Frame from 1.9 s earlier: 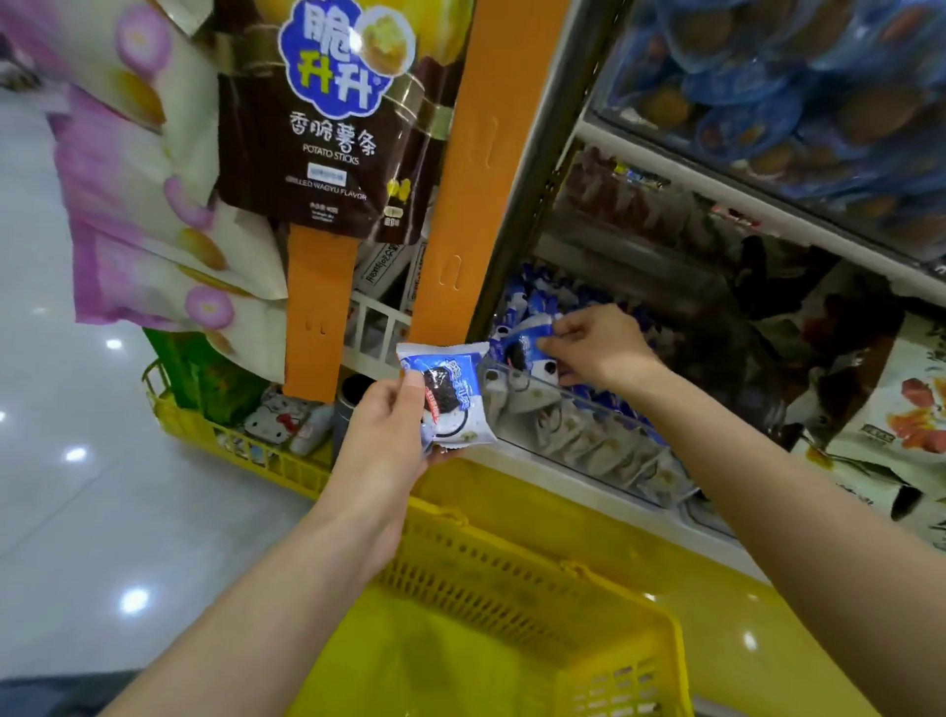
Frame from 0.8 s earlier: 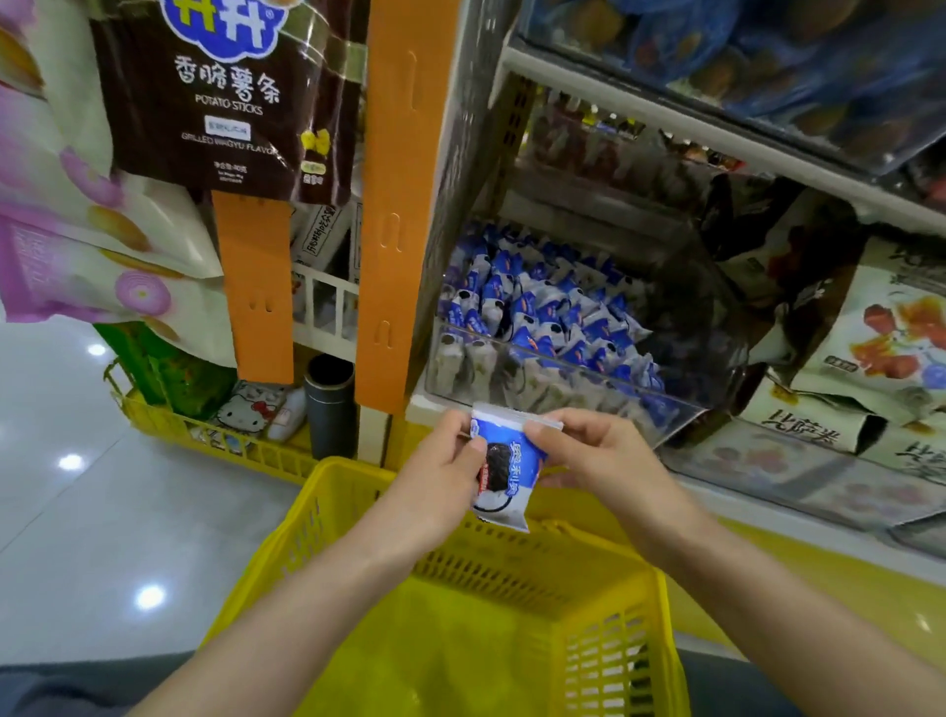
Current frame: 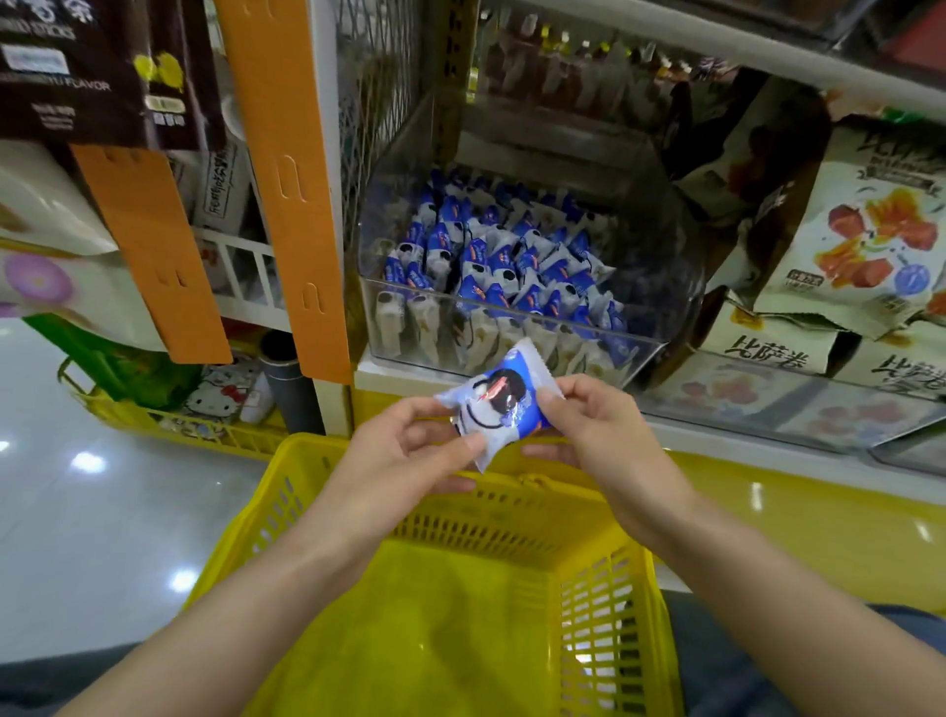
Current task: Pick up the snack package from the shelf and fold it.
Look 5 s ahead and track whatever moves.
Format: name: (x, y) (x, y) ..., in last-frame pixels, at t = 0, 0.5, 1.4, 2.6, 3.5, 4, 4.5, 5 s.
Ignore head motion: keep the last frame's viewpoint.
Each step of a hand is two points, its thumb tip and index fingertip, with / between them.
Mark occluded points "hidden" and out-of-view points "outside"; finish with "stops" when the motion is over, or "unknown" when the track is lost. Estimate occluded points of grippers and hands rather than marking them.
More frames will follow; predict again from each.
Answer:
blue and white cookie packet: (500, 402) (461, 452) (487, 422) (489, 424) (444, 430) (461, 414) (474, 217) (432, 248)
left hand: (482, 434)/(475, 405) (437, 410)/(441, 426) (446, 423)/(429, 422) (479, 442)/(487, 398) (426, 391)/(450, 410) (463, 414)/(470, 393) (438, 327)/(445, 269) (435, 322)/(446, 274)
right hand: (531, 388)/(524, 399) (461, 445)/(462, 404) (521, 377)/(515, 389) (486, 412)/(494, 408) (444, 450)/(461, 401) (476, 412)/(470, 403) (491, 200)/(509, 214) (442, 266)/(465, 268)

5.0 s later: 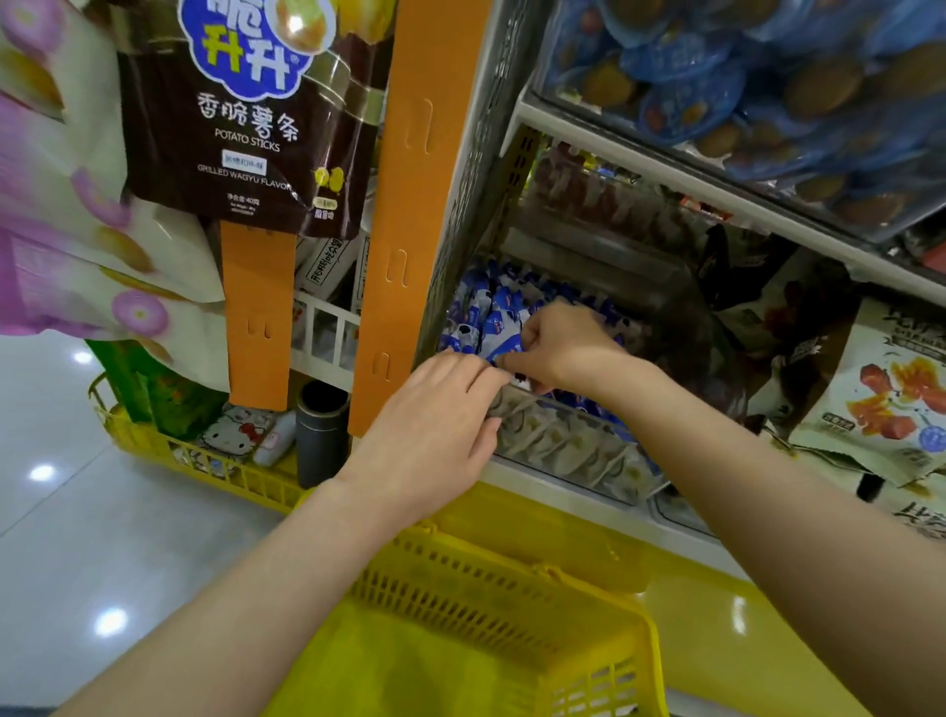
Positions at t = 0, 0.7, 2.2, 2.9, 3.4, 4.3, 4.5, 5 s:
blue and white cookie packet: (507, 343) (499, 366) (521, 410) stops
blue and white cookie packet: hidden hidden (534, 544) (556, 516) (527, 578) (551, 521) (534, 492) (535, 506)
left hand: (502, 410)/(515, 367) (501, 413)/(511, 371) (536, 503)/(556, 494) (546, 534)/(533, 505) (523, 513)/(542, 527) (517, 509)/(515, 515) (499, 468)/(538, 512) (529, 502)/(549, 490)
right hand: (501, 354)/(525, 360) (492, 387)/(494, 371) (552, 481)/(552, 486) (597, 487)/(600, 498) (513, 557)/(512, 528) (578, 498)/(577, 502) (566, 512)/(563, 512) (549, 510)/(527, 500)

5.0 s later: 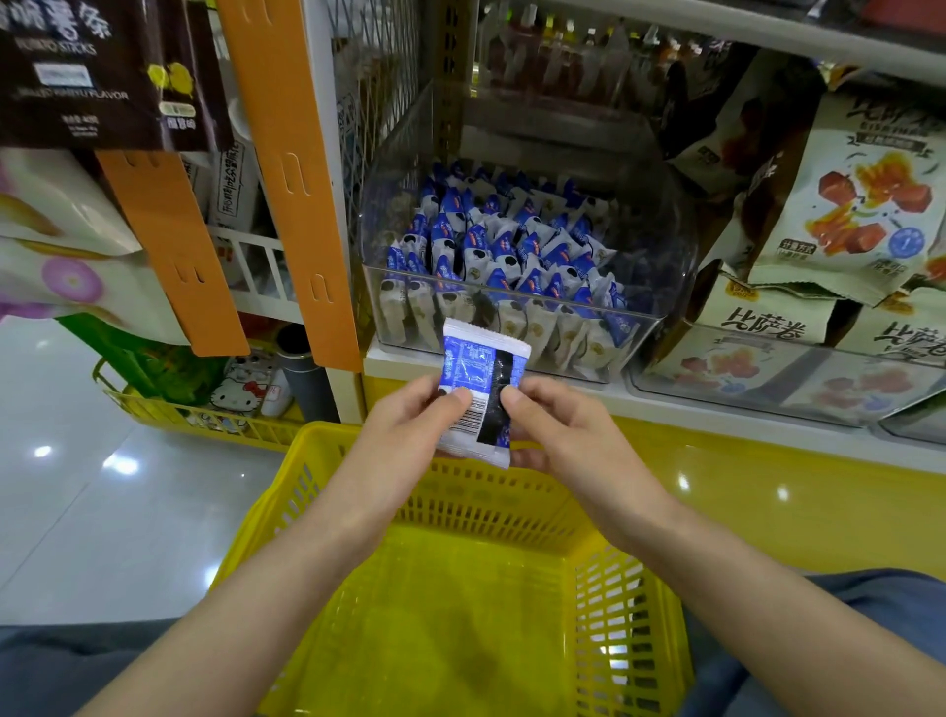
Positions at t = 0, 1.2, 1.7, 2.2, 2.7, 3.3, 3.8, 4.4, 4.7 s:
blue and white cookie packet: (480, 392) (471, 446) (485, 418) (468, 400) (449, 357) (389, 307) (379, 296) (423, 334) (455, 333)
blue and white cookie packet: hidden hidden hidden hidden hidden hidden (509, 244) (452, 404) (453, 418)
left hand: (472, 389)/(492, 375) (464, 410)/(454, 415) (465, 411)/(473, 407) (445, 389)/(483, 384) (456, 361)/(461, 339) (405, 307)/(402, 289) (378, 296)/(386, 288) (430, 329)/(446, 312) (489, 398)/(493, 367)
right hand: (495, 393)/(475, 389) (451, 455)/(466, 425) (469, 414)/(483, 402) (487, 393)/(472, 380) (499, 308)/(494, 290) (483, 286)/(505, 282) (530, 203)/(526, 202) (491, 302)/(454, 331) (467, 308)/(462, 338)

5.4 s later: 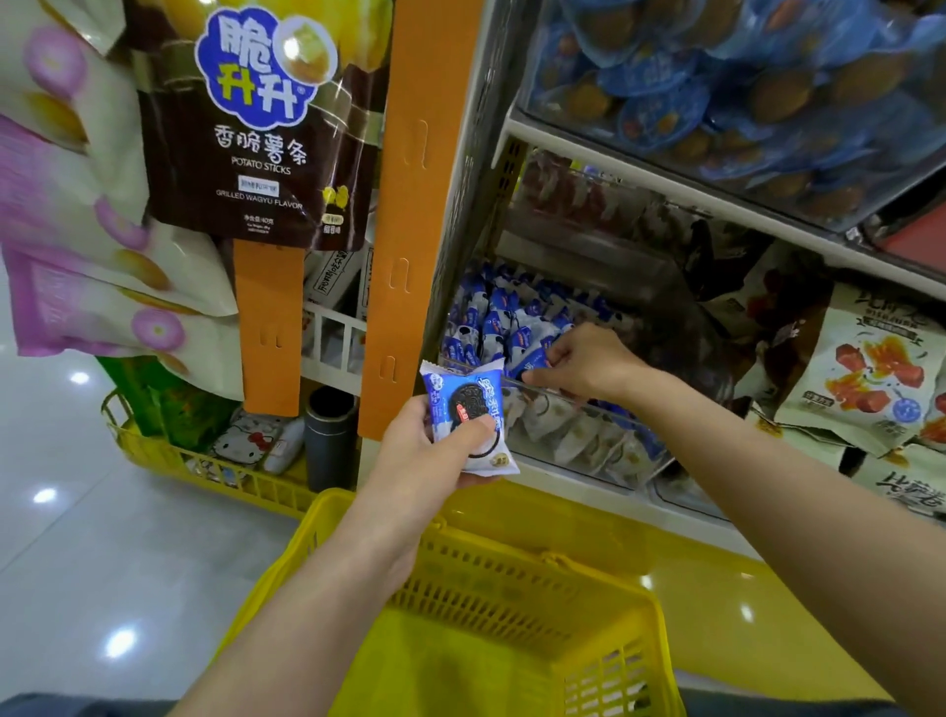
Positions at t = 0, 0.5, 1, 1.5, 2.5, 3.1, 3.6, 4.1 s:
blue and white cookie packet: (535, 370) (536, 381) (548, 389) stops
blue and white cookie packet: (469, 418) (491, 438) (543, 517) (530, 551) (534, 515) (533, 546) (542, 537) (519, 469)
left hand: (492, 416)/(476, 397) (499, 421)/(497, 410) (554, 513)/(558, 468) (528, 487)/(533, 505) (516, 471)/(524, 490) (542, 496)/(539, 504) (535, 482)/(537, 493) (525, 465)/(537, 468)
right hand: (520, 375)/(550, 378) (529, 341)/(542, 354) (554, 452)/(553, 489) (533, 507)/(537, 514) (520, 522)/(531, 463) (550, 482)/(548, 510) (553, 493)/(557, 496) (536, 519)/(533, 511)

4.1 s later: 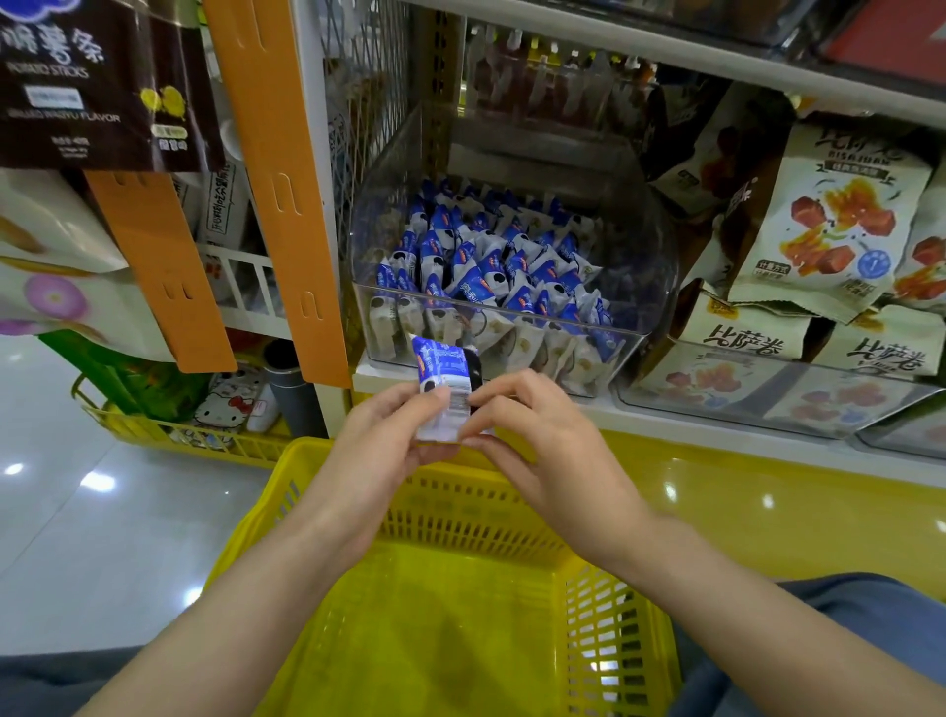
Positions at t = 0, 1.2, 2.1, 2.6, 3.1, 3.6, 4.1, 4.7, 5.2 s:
blue and white cookie packet: (445, 389) (473, 420) (496, 403) (479, 407) (433, 359) (404, 324) (406, 323) (409, 329) (455, 365)
blue and white cookie packet: hidden hidden hidden hidden hidden (531, 312) (528, 286) (459, 367) (424, 405)
left hand: (448, 383)/(470, 386) (451, 422)/(467, 400) (498, 410)/(503, 389) (474, 415)/(479, 374) (437, 352)/(443, 333) (403, 312)/(402, 290) (412, 317)/(410, 294) (401, 318)/(428, 319) (446, 362)/(453, 363)
right hand: (464, 437)/(463, 430) (464, 426)/(470, 389) (502, 379)/(477, 384) (484, 394)/(479, 390) (518, 259)/(520, 224) (513, 288)/(547, 308) (527, 254)/(532, 251) (463, 321)/(467, 316) (476, 345)/(457, 320)

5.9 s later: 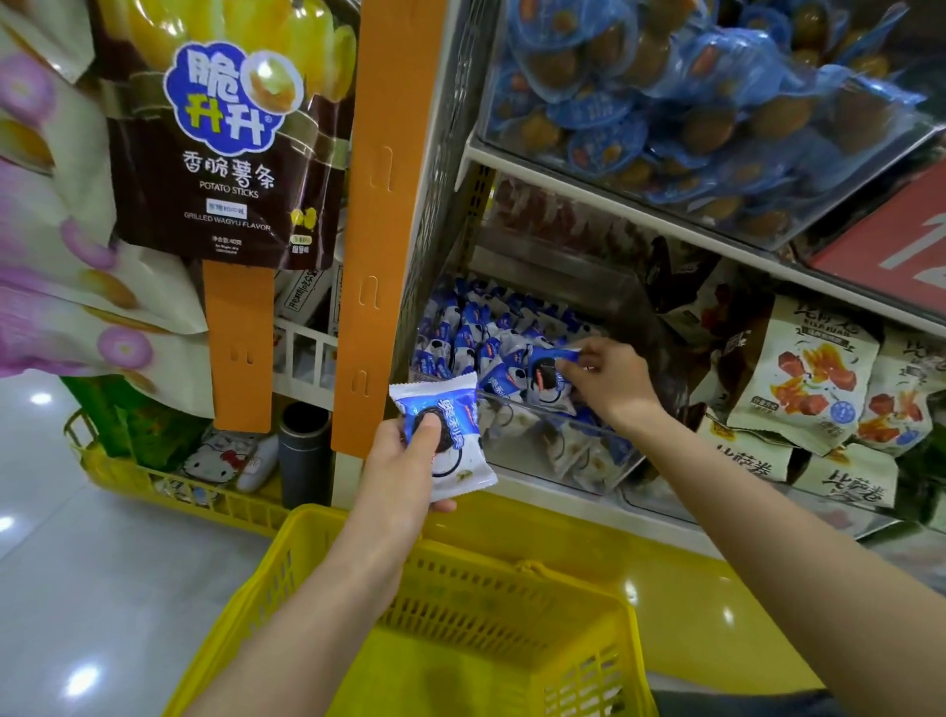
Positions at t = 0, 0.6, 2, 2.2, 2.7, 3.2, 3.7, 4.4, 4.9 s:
blue and white cookie packet: (544, 381) (513, 392) hidden hidden hidden hidden hidden hidden hidden
blue and white cookie packet: (445, 436) (453, 437) (473, 456) (511, 494) (507, 541) (524, 502) (488, 495) (506, 550) (510, 512)
left hand: (426, 406)/(430, 408) (436, 405)/(438, 404) (468, 429)/(472, 428) (505, 473)/(514, 456) (505, 486)/(526, 495) (545, 530)/(515, 499) (459, 468)/(475, 483) (505, 496)/(510, 505) (516, 506)/(510, 501)
right hand: (555, 358)/(568, 348) (510, 395)/(517, 385) (534, 355)/(529, 353) (509, 455)/(502, 448) (512, 501)/(512, 507) (545, 468)/(547, 477) (509, 536)/(521, 485) (513, 502)/(512, 507) (529, 481)/(516, 474)

